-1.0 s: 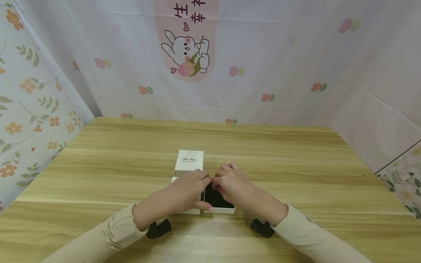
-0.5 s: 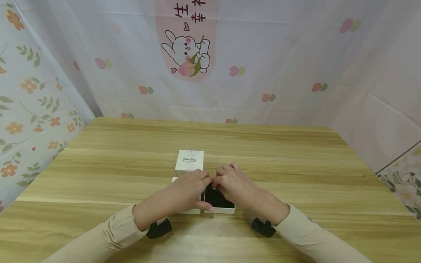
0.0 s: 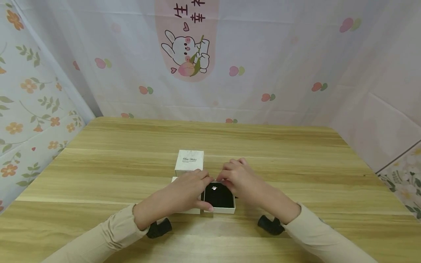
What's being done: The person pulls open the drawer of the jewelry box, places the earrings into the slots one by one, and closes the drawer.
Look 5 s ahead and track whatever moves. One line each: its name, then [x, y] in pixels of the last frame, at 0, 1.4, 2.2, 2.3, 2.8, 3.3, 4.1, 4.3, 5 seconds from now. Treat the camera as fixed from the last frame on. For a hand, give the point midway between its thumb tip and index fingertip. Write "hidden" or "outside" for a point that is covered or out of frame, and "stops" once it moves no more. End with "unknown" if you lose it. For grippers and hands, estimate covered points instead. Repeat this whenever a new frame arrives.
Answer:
right hand: [223, 184] [264, 199] [263, 204] [263, 203] [266, 201] [263, 196] [254, 189] [251, 189] [240, 184]

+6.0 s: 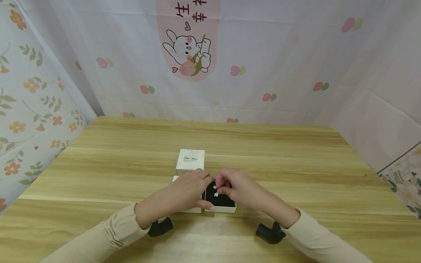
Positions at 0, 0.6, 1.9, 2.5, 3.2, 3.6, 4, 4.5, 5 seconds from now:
right hand: [220, 192] [219, 192] [221, 196] [224, 193] [221, 200] [219, 201] [220, 200] [223, 188] [225, 196]

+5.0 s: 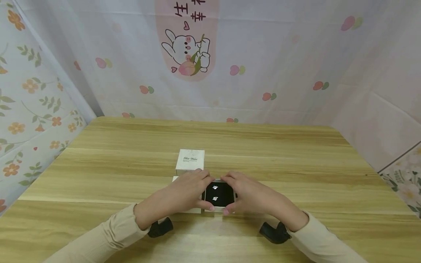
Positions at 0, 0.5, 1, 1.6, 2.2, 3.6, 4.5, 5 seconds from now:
left hand: [216, 196] [216, 193] [202, 190] [196, 193] [199, 193] stops
right hand: [224, 196] [224, 197] [224, 197] [224, 197] [224, 196] [221, 195] [217, 195] [215, 196]

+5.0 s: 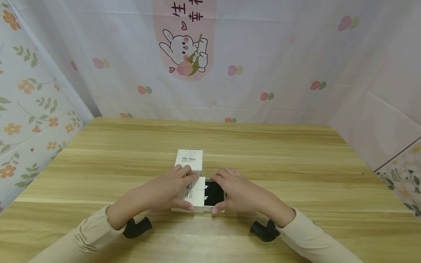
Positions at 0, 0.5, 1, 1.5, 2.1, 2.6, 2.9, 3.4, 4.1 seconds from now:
right hand: [213, 195] [210, 195] [207, 195] [217, 182] [223, 195] [223, 197] [224, 196] [223, 196] [217, 196]

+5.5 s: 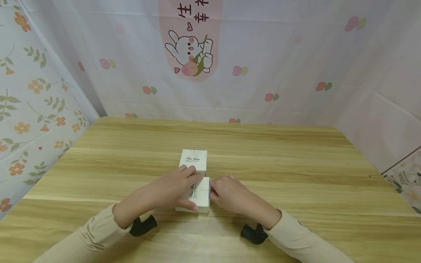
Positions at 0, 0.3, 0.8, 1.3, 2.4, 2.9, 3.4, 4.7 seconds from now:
white jewelry box sleeve: [193, 194] [193, 194] [193, 194] [193, 194] [206, 199] [211, 199] [215, 200] [222, 191]
left hand: [202, 195] [202, 195] [202, 195] [203, 196] [205, 211] [210, 206] [213, 205] [218, 196]
right hand: [216, 196] [213, 197] [214, 188] [210, 191] [225, 202] [229, 209] [235, 211] [238, 203]

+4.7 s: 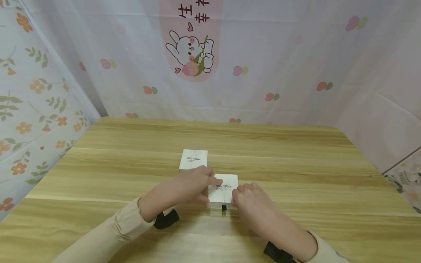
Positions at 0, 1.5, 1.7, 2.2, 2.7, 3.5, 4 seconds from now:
white jewelry box sleeve: [223, 191] [222, 172] [222, 169] [223, 166] [223, 165] [223, 164] hidden
left hand: [218, 196] [218, 175] [218, 173] [219, 170] stops
right hand: [239, 203] [236, 183] [236, 181] [236, 177] [238, 174] [238, 174] unknown

